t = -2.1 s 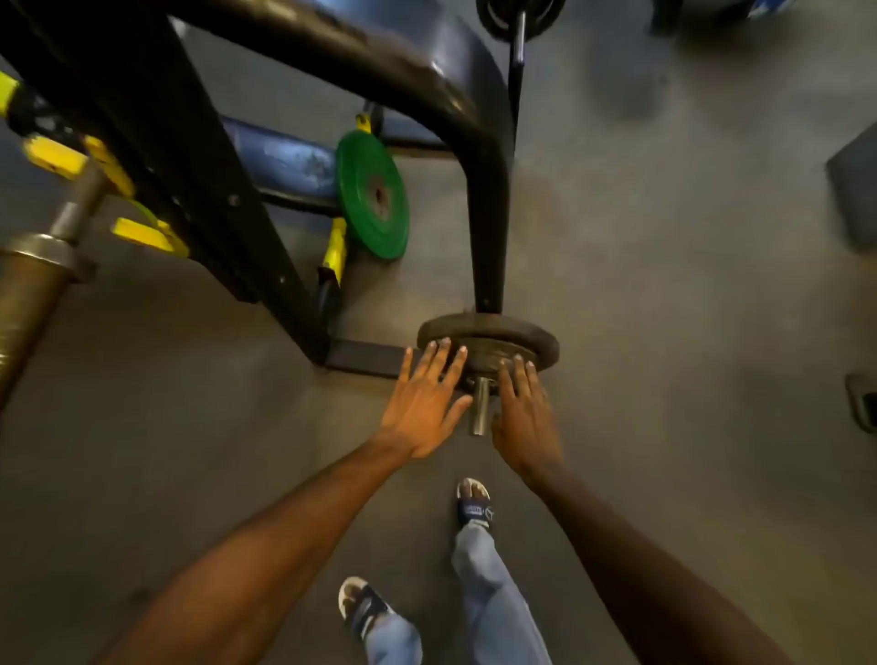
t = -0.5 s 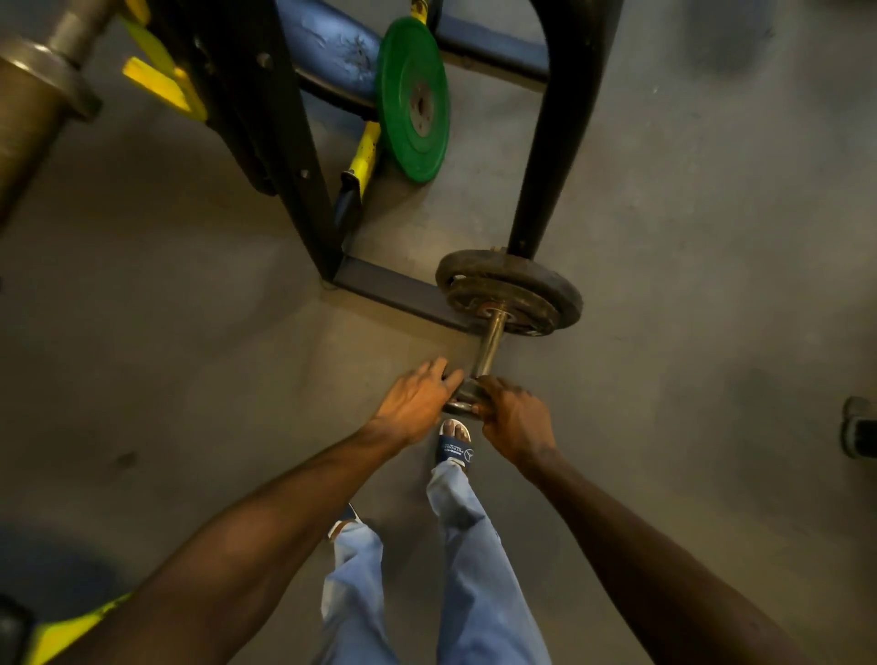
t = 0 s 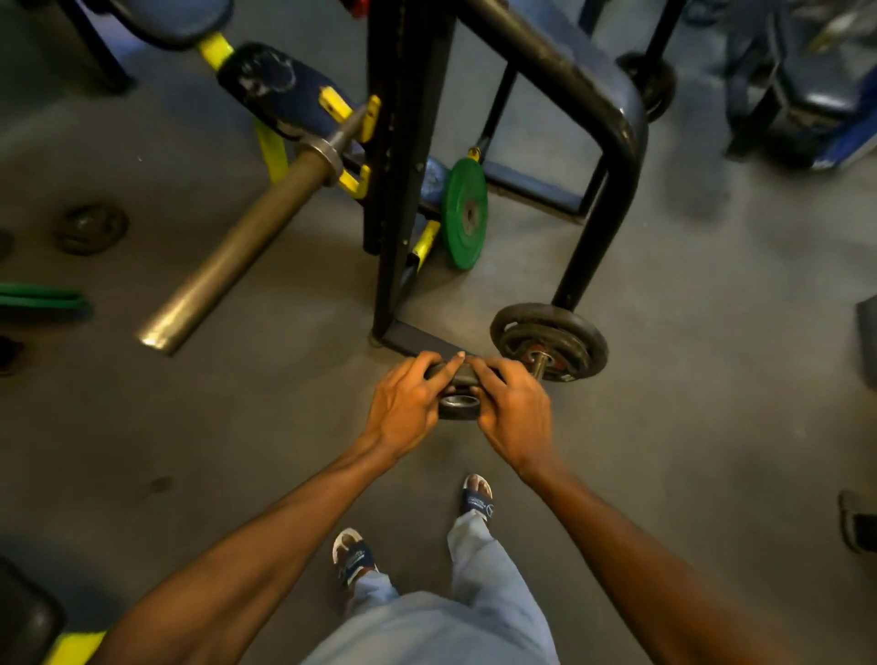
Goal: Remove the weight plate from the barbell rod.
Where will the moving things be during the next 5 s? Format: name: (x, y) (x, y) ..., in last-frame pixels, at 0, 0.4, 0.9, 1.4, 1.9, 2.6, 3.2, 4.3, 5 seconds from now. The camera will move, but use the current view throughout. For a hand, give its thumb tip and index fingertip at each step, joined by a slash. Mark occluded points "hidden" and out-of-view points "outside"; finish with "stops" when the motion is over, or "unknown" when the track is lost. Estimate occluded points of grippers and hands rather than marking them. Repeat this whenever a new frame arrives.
small black weight plate: (459, 395) (317, 388) (150, 369) (128, 351) (149, 332) (185, 322) (227, 271) (252, 256) (274, 238)
left hand: (443, 396)/(460, 351) (278, 390)/(299, 336) (82, 351)/(83, 307) (47, 325)/(61, 288) (62, 300)/(86, 269) (92, 303)/(76, 245) (138, 257)/(127, 194) (174, 231)/(144, 179) (212, 225)/(176, 159)
right hand: (482, 392)/(477, 361) (344, 376)/(321, 329) (154, 354)/(120, 315) (110, 332)/(85, 298) (110, 332)/(112, 298) (171, 355)/(137, 274) (191, 281)/(194, 214) (231, 273)/(203, 205) (229, 244)/(222, 179)

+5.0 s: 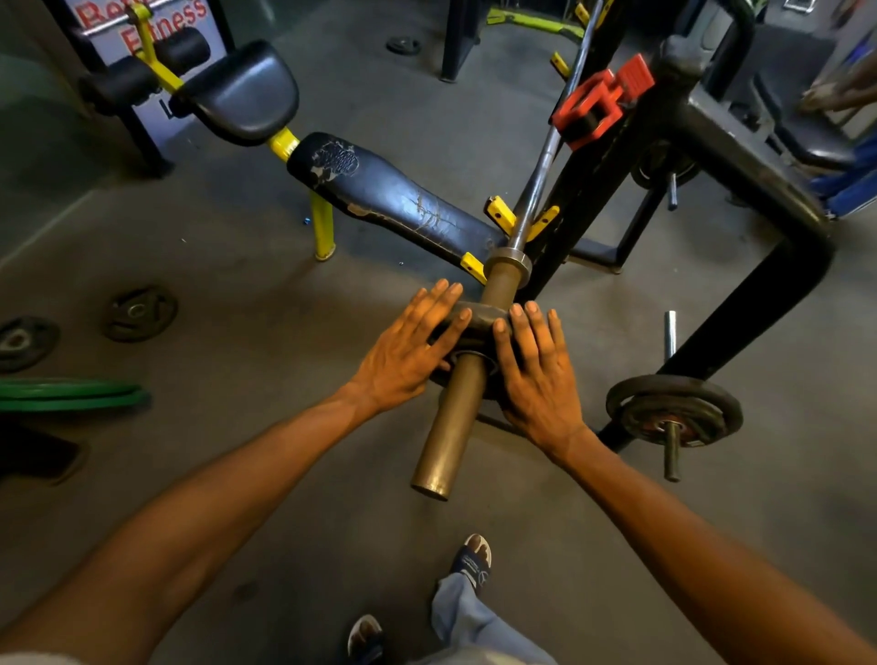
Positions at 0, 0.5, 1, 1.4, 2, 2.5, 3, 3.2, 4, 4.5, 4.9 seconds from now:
small black weight plate: (476, 348) (491, 289) (497, 275) (505, 276) (507, 291) stops
small black weight plate with red label: (673, 420) (673, 420) (673, 420) (673, 420) (673, 420) (673, 420) (673, 420) (673, 420) (675, 420) (671, 447) (665, 493)
left hand: (449, 349)/(462, 301) (470, 294)/(491, 233) (481, 284)/(501, 217) (492, 299)/(493, 262) (588, 447)/(578, 414) (689, 434)/(674, 411) (700, 421)/(696, 395) (690, 427)/(698, 392) (694, 437)/(700, 403) (677, 447)/(687, 431) (674, 489)/(685, 473)
right hand: (481, 370)/(507, 317) (517, 305)/(532, 247) (520, 297)/(540, 233) (550, 340)/(583, 276) (671, 490)/(697, 447) (730, 466)/(738, 440) (707, 442)/(722, 411) (697, 431)/(711, 403) (697, 431)/(710, 411) (708, 451)/(704, 439) (708, 509)/(701, 486)

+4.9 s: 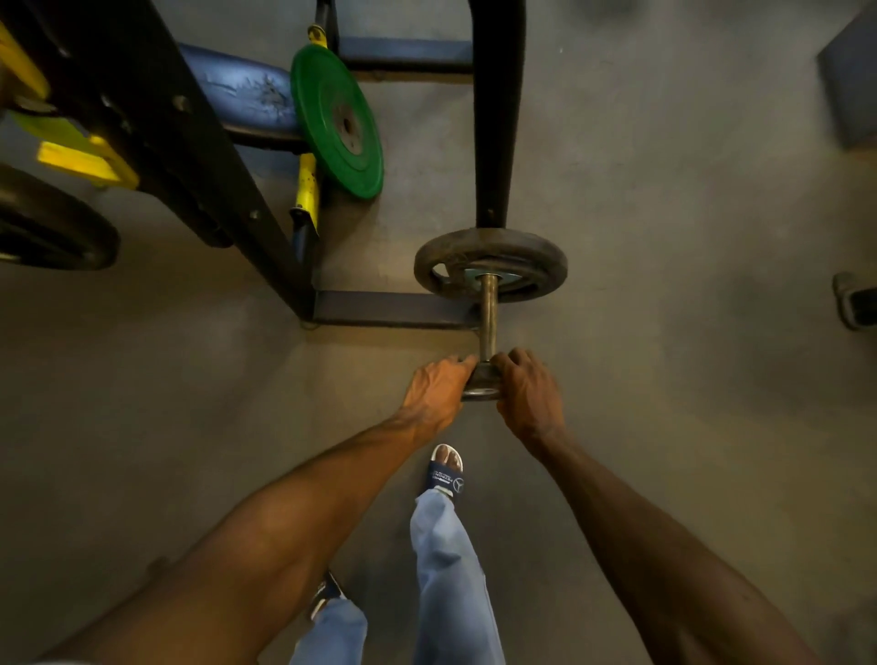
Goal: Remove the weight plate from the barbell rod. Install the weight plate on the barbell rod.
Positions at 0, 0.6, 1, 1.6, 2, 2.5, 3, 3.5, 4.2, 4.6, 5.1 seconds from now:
small black weight plate with red label: (481, 383) (317, 518) outside outside outside outside outside outside outside outside outside
left hand: (457, 393)/(472, 367) (222, 621)/(230, 542) outside outside outside outside outside outside outside outside outside
right hand: (507, 400)/(499, 373) (282, 605)/(270, 567) outside outside outside outside outside outside outside outside (77, 625)/(128, 545)

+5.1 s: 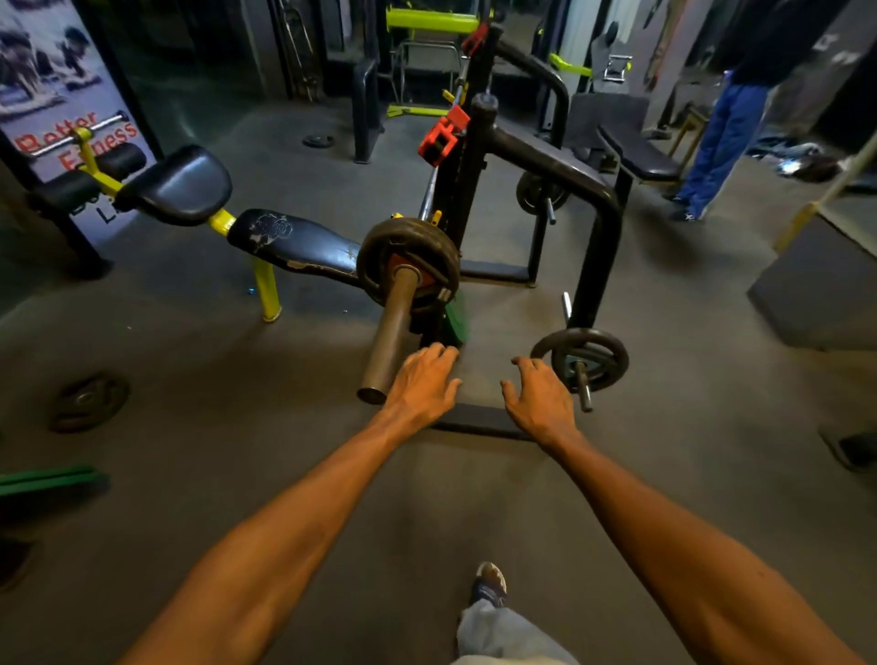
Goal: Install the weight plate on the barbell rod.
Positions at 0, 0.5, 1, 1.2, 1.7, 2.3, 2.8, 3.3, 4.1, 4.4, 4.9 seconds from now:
left hand: (459, 379)/(455, 356) (585, 437)/(576, 418) (722, 439)/(703, 426) (740, 421)/(719, 410) (734, 359)/(715, 354) (718, 278)/(699, 280) (716, 220)/(700, 225) (689, 179)/(678, 185) (641, 118)/(630, 130) (617, 107)/(607, 120) (560, 95)/(554, 106)
right hand: (502, 379)/(516, 357) (646, 433)/(653, 422) (761, 444)/(763, 436) (776, 430)/(778, 424) (772, 370)/(774, 370) (739, 292)/(740, 295) (732, 230)/(730, 233) (711, 180)/(710, 182) (654, 127)/(649, 129) (622, 116)/(616, 119) (564, 99)/(558, 102)

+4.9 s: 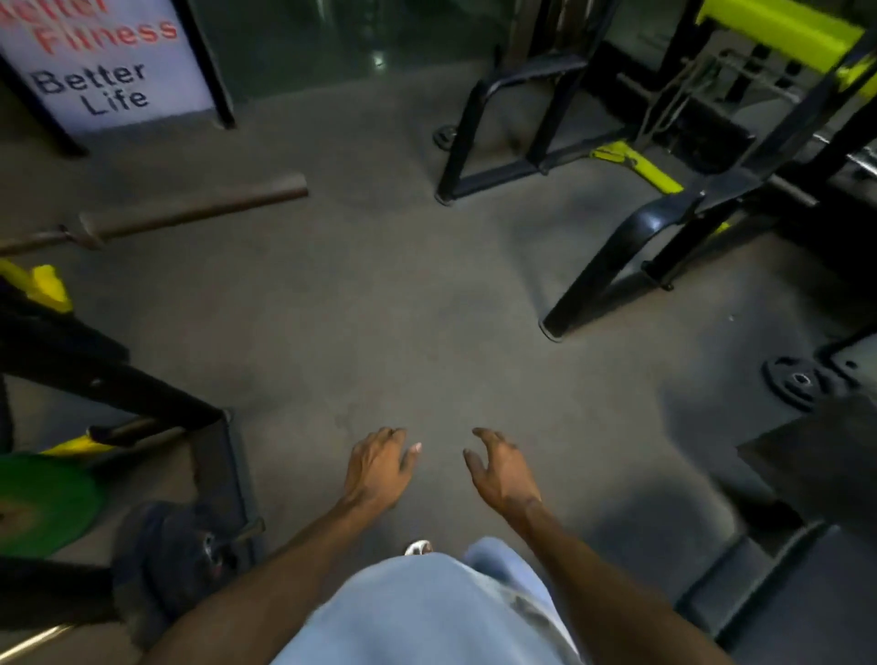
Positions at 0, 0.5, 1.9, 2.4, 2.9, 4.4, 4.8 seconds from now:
dark grey weight plate with red label: (206, 554) (206, 554) (206, 554) (195, 549) (211, 539) (309, 411) (329, 356)
left hand: (415, 446)/(400, 447) (328, 389)/(312, 408) (217, 552)/(151, 580) (221, 548)/(167, 571) (215, 551)/(170, 561) (324, 398)/(309, 399) (351, 328)/(335, 334)
right hand: (469, 454)/(477, 436) (373, 354)/(366, 339) (204, 520)/(156, 539) (210, 511)/(164, 529) (200, 522)/(181, 534) (320, 373)/(284, 376) (337, 314)/(309, 311)

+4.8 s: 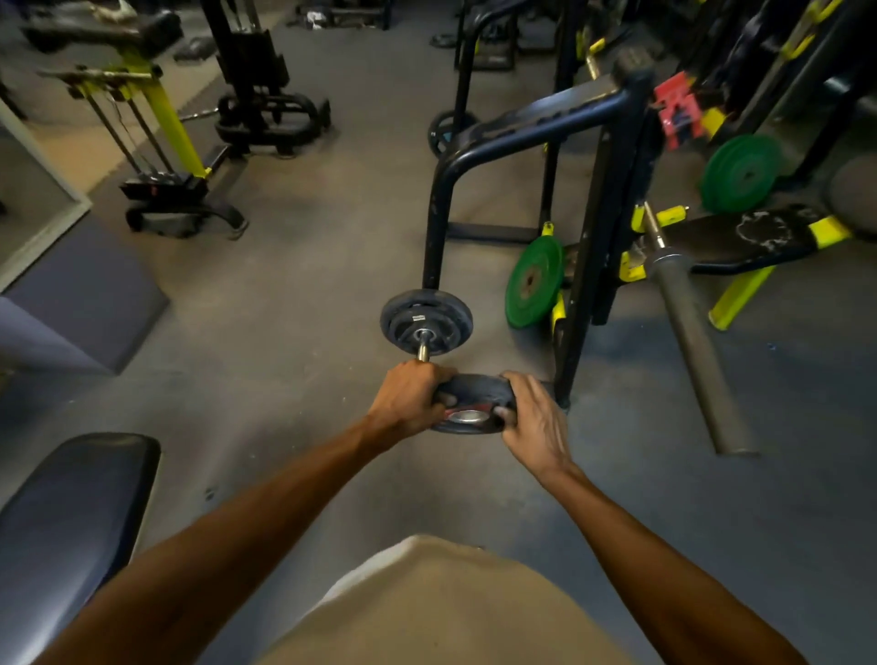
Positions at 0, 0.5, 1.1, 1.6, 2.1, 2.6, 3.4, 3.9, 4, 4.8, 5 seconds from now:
dark grey weight plate with red label: (471, 406) (568, 479) (760, 521) (799, 475) (767, 412) (724, 330) (689, 265) (687, 261) (691, 263) (696, 274) (696, 274)
left hand: (453, 398)/(454, 383) (542, 463)/(549, 445) (736, 483)/(749, 446) (785, 466)/(794, 454) (758, 388)/(763, 379) (713, 311)/(716, 294) (684, 258)/(683, 236) (670, 253)/(671, 227) (676, 246)/(674, 232) (611, 384)/(591, 403) (557, 390)/(543, 407)
right hand: (500, 417)/(503, 384) (615, 494)/(627, 444) (806, 530)/(825, 465) (830, 493)/(845, 446) (798, 416)/(804, 370) (753, 335)/(761, 295) (717, 273)/(728, 234) (718, 265)/(729, 231) (722, 262)/(730, 226) (644, 389)/(646, 368) (595, 395)/(596, 376)

